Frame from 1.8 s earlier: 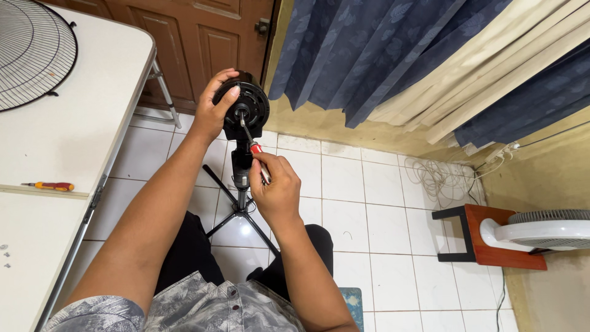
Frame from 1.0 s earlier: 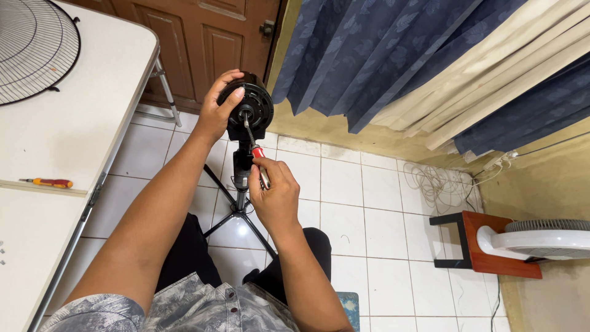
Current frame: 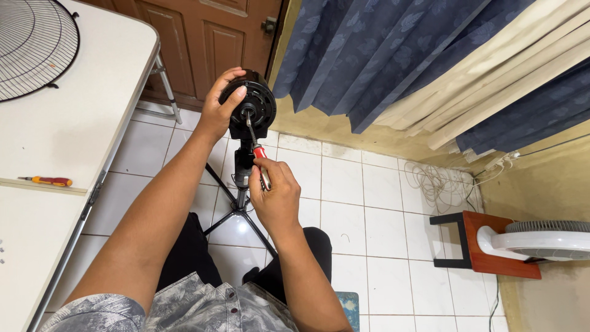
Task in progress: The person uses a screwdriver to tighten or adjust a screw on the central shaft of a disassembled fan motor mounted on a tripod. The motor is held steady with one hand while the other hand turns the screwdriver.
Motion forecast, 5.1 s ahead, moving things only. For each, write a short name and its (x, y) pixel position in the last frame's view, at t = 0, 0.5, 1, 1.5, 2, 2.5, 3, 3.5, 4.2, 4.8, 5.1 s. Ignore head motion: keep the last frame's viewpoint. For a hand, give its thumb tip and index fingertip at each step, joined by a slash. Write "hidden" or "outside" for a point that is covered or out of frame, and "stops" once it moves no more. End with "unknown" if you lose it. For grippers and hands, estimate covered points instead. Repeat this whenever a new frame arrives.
screwdriver with red, white and black flag-pattern handle: (259, 153) (259, 154) (256, 154) (256, 155) (255, 156) (250, 157) (248, 158) (254, 158) (273, 165) (279, 154) (278, 153)
left hand: (242, 89)/(244, 76) (242, 90)/(244, 76) (243, 90)/(245, 75) (242, 90)/(244, 76) (242, 90)/(245, 75) (242, 90)/(246, 75) (242, 90)/(246, 73) (247, 92)/(249, 76) (259, 105)/(261, 83) (261, 99)/(257, 81) (259, 95)/(256, 79)
right hand: (254, 167)/(257, 160) (253, 169)/(256, 160) (250, 174)/(252, 163) (249, 175)/(252, 163) (247, 177)/(249, 165) (240, 180)/(242, 169) (234, 181)/(237, 169) (235, 179)/(245, 170) (269, 177)/(279, 167) (280, 171)/(282, 163) (275, 161)/(282, 152)

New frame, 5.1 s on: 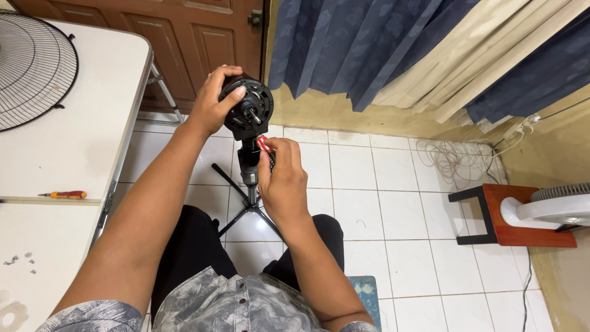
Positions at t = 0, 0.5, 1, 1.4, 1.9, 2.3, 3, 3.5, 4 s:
right hand: (261, 152)/(267, 142) (256, 150)/(269, 140) (253, 156)/(258, 147) (257, 145)/(280, 127) (264, 143)/(283, 130) (260, 156)/(267, 142) (250, 157)/(265, 151) (265, 146)/(283, 135) (258, 145)/(267, 142)

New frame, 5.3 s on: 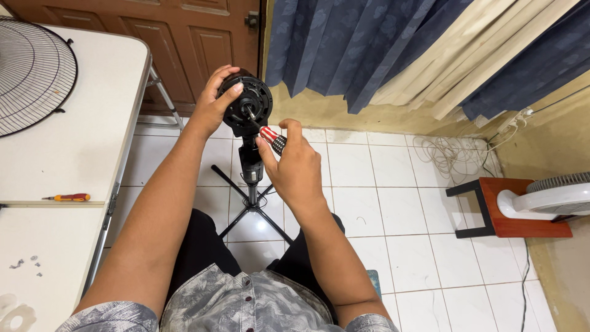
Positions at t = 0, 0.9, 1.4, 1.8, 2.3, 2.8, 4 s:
right hand: (262, 142)/(282, 127) (264, 143)/(284, 128) (262, 147)/(278, 132) (271, 150)/(275, 135) (272, 150)/(276, 136) (262, 146)/(276, 132) (264, 147)/(268, 137)

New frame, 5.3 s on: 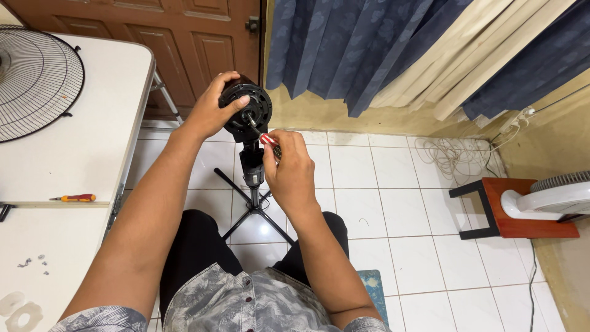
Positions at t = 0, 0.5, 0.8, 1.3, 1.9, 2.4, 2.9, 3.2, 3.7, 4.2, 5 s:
left hand: (247, 101)/(238, 77) (243, 91)/(235, 75) (242, 90)/(235, 74) (241, 91)/(234, 74) (241, 91)/(234, 76) (240, 91)/(233, 74) (239, 92)/(233, 74) stops
right hand: (267, 146)/(270, 134) (265, 145)/(269, 139) (267, 152)/(267, 139) (268, 145)/(276, 142) (270, 156)/(270, 145) (268, 155)/(270, 147) (267, 155)/(271, 147) (267, 155)/(271, 148) (266, 155)/(271, 148) (265, 159)/(270, 153) (263, 161)/(269, 155)

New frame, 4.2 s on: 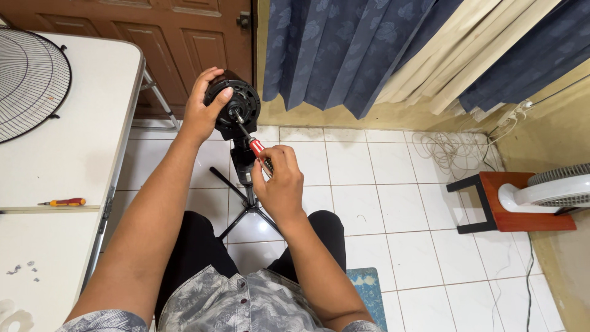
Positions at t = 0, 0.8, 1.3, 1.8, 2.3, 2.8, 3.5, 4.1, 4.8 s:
right hand: (258, 160)/(263, 154) (255, 163)/(261, 157) (256, 158)/(262, 155) (254, 160)/(257, 157) (255, 160)/(258, 146) stops

